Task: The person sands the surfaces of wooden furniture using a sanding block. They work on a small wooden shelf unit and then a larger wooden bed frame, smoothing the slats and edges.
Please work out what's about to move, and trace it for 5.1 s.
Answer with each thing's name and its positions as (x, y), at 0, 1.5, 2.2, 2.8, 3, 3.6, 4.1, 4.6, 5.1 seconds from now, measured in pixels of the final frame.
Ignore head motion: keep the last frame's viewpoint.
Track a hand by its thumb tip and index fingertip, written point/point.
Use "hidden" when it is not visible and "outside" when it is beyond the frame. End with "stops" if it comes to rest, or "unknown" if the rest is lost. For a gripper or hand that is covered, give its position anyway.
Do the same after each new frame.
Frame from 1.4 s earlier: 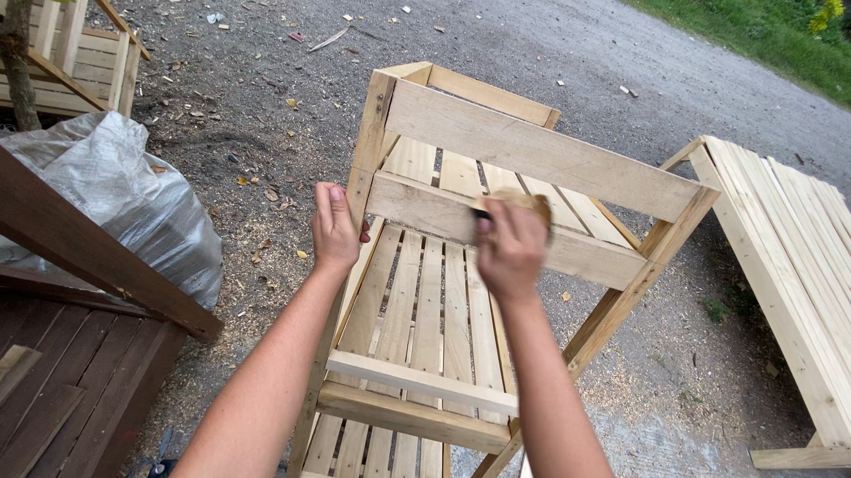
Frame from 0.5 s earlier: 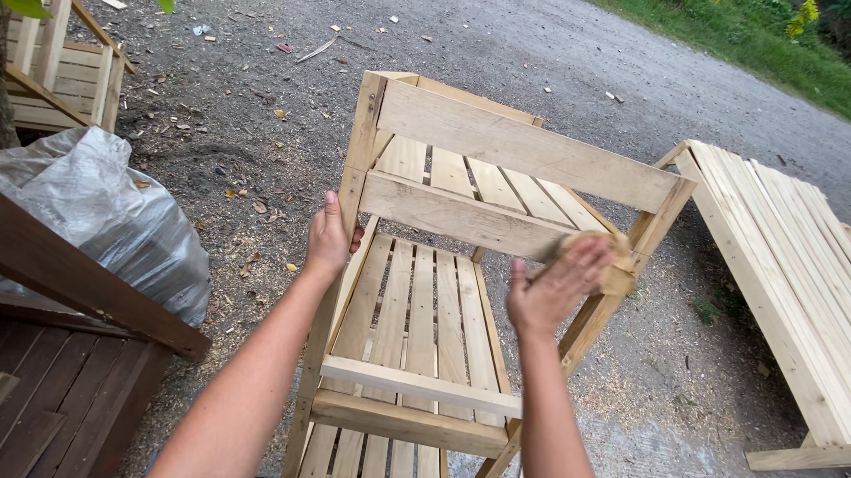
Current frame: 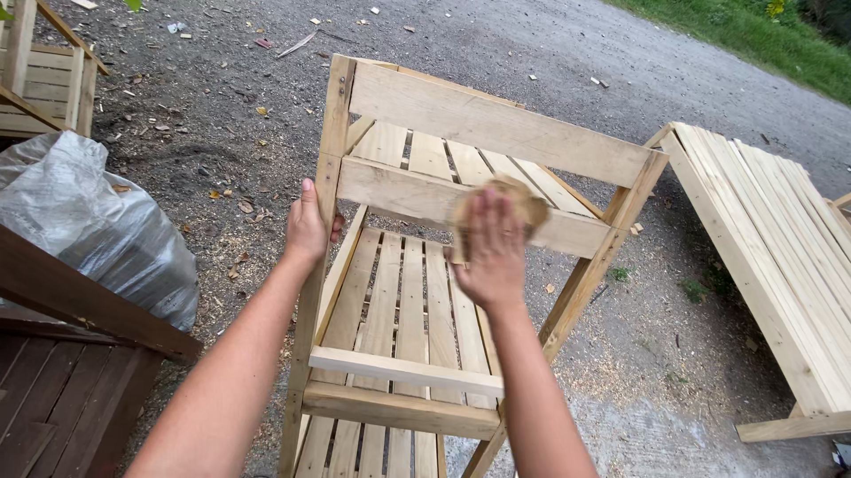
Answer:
tan and black sandpaper sheet: (500, 212) (508, 243) (501, 235) (444, 214) (577, 251) (564, 259) (487, 269) (538, 137) (637, 205)
left hand: (305, 179)/(339, 212) (302, 192)/(335, 221) (300, 191)/(335, 220) (291, 202)/(326, 235) (289, 204)/(291, 213) (408, 222)/(408, 206) (411, 237)/(407, 208) (407, 225)/(414, 206) (397, 220)/(401, 208)
right hand: (447, 242)/(483, 195) (480, 271)/(490, 225) (468, 260)/(487, 216) (420, 235)/(429, 197) (534, 255)/(568, 227) (527, 261)/(561, 237) (474, 285)/(478, 249) (477, 176)/(523, 121) (617, 203)/(652, 184)

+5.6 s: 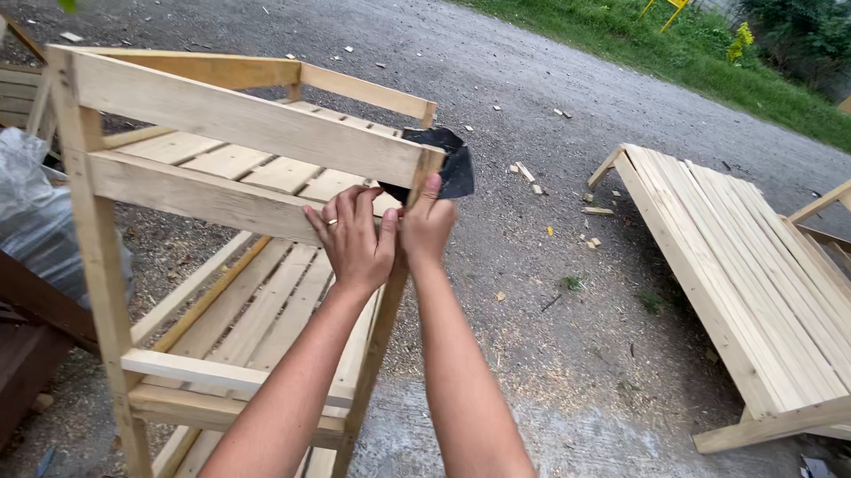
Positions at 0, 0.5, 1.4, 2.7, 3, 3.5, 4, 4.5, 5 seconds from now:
tan and black sandpaper sheet: (441, 162) (403, 229) (305, 367) (348, 224) (272, 280) (211, 330) (205, 348) (229, 264) (226, 462)
left hand: (385, 210)/(373, 199) (350, 258)/(339, 230) (304, 464)/(266, 443) (224, 354)/(219, 335) (221, 295)/(211, 279) (191, 340)/(174, 330) (176, 440)/(123, 452) (180, 433)/(133, 444) outside
right hand: (435, 177)/(415, 210) (386, 244)/(381, 231) (279, 392)/(288, 355) (319, 257)/(319, 228) (278, 326)/(251, 296) (244, 393)/(209, 380) (251, 404)/(190, 391) (259, 294)/(214, 263) outside

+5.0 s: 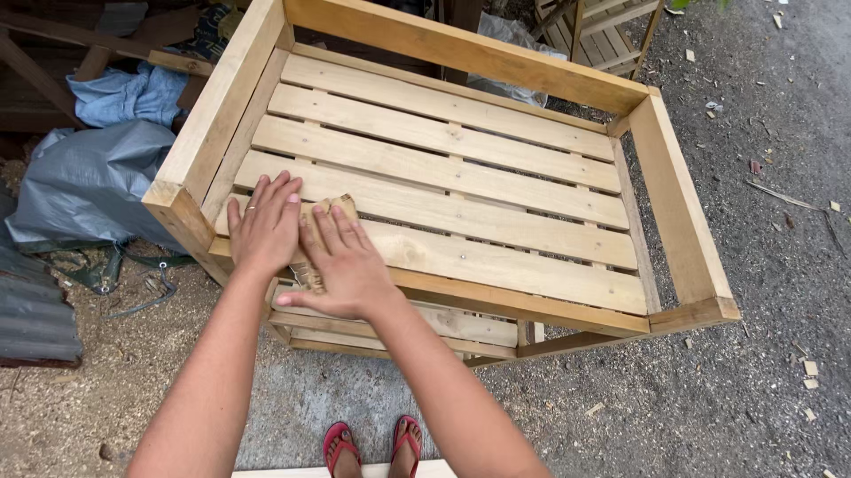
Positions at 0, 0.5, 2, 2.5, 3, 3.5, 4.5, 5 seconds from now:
tan and black sandpaper sheet: (323, 232) (486, 226) (460, 237) (429, 209) (524, 250) (371, 222) (564, 244) (309, 177)
left hand: (296, 198)/(298, 179) (323, 205)/(318, 177) (326, 202)/(321, 171) (315, 188)/(299, 155) (326, 191)/(303, 166) (320, 191)/(307, 164) (304, 194)/(277, 162) (270, 193)/(263, 165)
right hand: (290, 295)/(310, 220) (467, 226)/(487, 196) (436, 248)/(444, 214) (358, 202)/(373, 167) (523, 244)/(523, 217) (362, 227)/(364, 195) (558, 236)/(579, 213) (272, 220)/(272, 170)

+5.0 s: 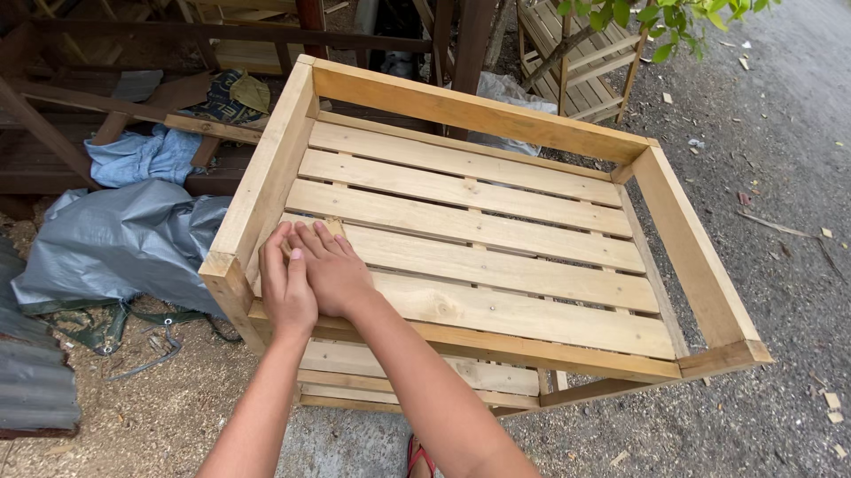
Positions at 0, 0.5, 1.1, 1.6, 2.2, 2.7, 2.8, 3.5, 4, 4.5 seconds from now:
tan and black sandpaper sheet: (330, 231) (571, 268) (422, 236) (472, 213) (541, 225) (437, 173) (499, 159) (380, 182) (442, 185) (458, 179)
left hand: (296, 250)/(288, 223) (364, 204)/(341, 176) (358, 200)/(345, 178) (361, 204)/(345, 180) (361, 215)/(344, 187) (350, 211)/(339, 189) (356, 217)/(339, 191) (328, 177)/(311, 154) (334, 179)/(305, 163) (332, 175)/(305, 154)
right hand: (294, 275)/(294, 227) (564, 261)/(597, 234) (402, 243)/(412, 209) (440, 215)/(471, 192) (514, 210)/(551, 201) (443, 175)/(451, 156) (480, 161)/(494, 138) (355, 195)/(375, 164) (408, 188)/(429, 162) (424, 184)/(443, 157)

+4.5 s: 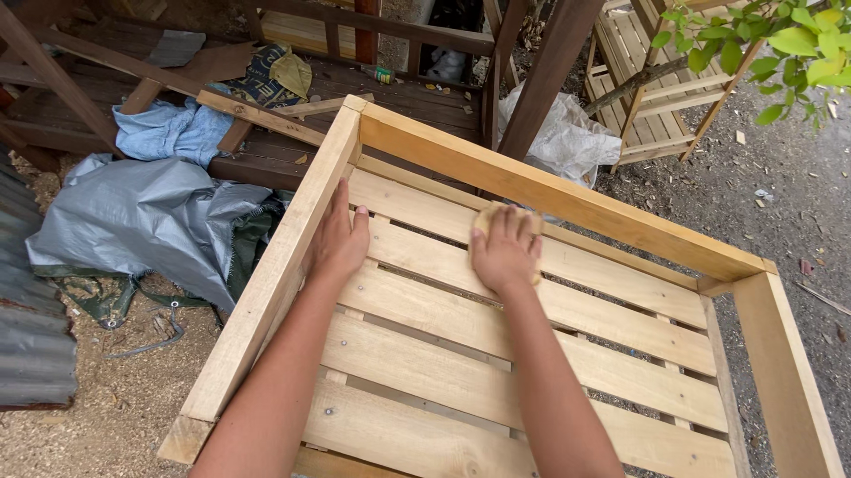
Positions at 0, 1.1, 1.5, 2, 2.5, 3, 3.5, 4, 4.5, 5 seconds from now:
tan and black sandpaper sheet: (505, 232) (399, 191) (400, 192) (626, 265) (452, 209) (616, 266) (643, 304) (640, 290) (666, 321) (669, 344)
left hand: (364, 211)/(338, 179) (371, 217)/(341, 187) (370, 212)/(342, 182) (365, 215)/(338, 185) (340, 199)/(330, 189) (351, 195)/(334, 178) (540, 270)/(542, 246) (561, 293)/(559, 254) (561, 291)/(560, 252) (552, 273)/(552, 241)
right hand: (466, 233)/(492, 203) (359, 183)/(372, 157) (362, 193)/(373, 161) (590, 241)/(604, 232) (398, 210)/(414, 177) (574, 247)/(594, 234) (612, 281)/(620, 264) (612, 271)/(628, 263) (632, 303)/(677, 299) (649, 327)/(676, 319)

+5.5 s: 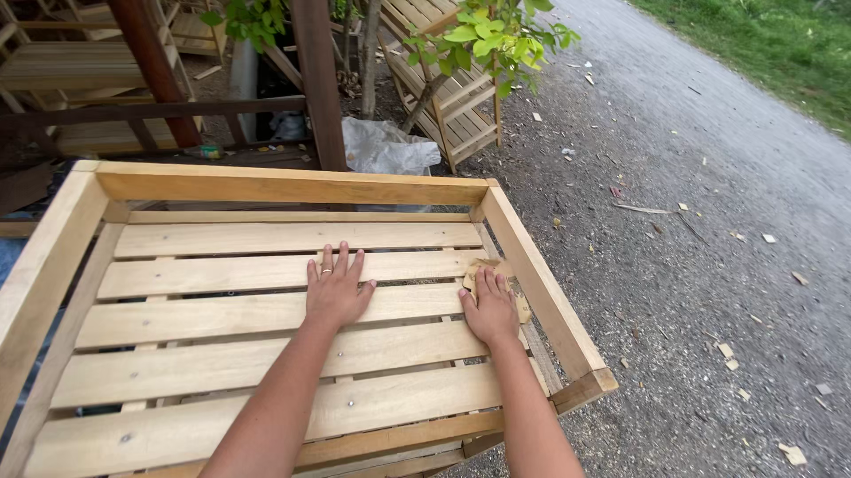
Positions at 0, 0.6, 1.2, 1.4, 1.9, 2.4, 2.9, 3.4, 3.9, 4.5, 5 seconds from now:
tan and black sandpaper sheet: (497, 287) (378, 322) (472, 395) (485, 343) (516, 387) (598, 360) (669, 288) (669, 245) (628, 184) (618, 143) (596, 106)
left hand: (373, 281)/(360, 251) (336, 351)/(314, 314) (339, 423)/(312, 376) (351, 418)/(318, 371) outside/(329, 439) (535, 390)/(503, 340) (632, 291)/(614, 262) (653, 234)/(630, 218) (620, 167)/(608, 167) (607, 137)/(595, 143) (578, 97)/(571, 104)
right hand: (463, 291)/(482, 269) (346, 347)/(344, 318) (482, 379)/(488, 347) (485, 365)/(490, 327) (531, 392)/(527, 353) (612, 359)/(619, 325) (687, 287)/(682, 279) (684, 239)/(678, 241) (646, 180)/(636, 177) (637, 133)/(635, 129) (612, 95)/(601, 97)

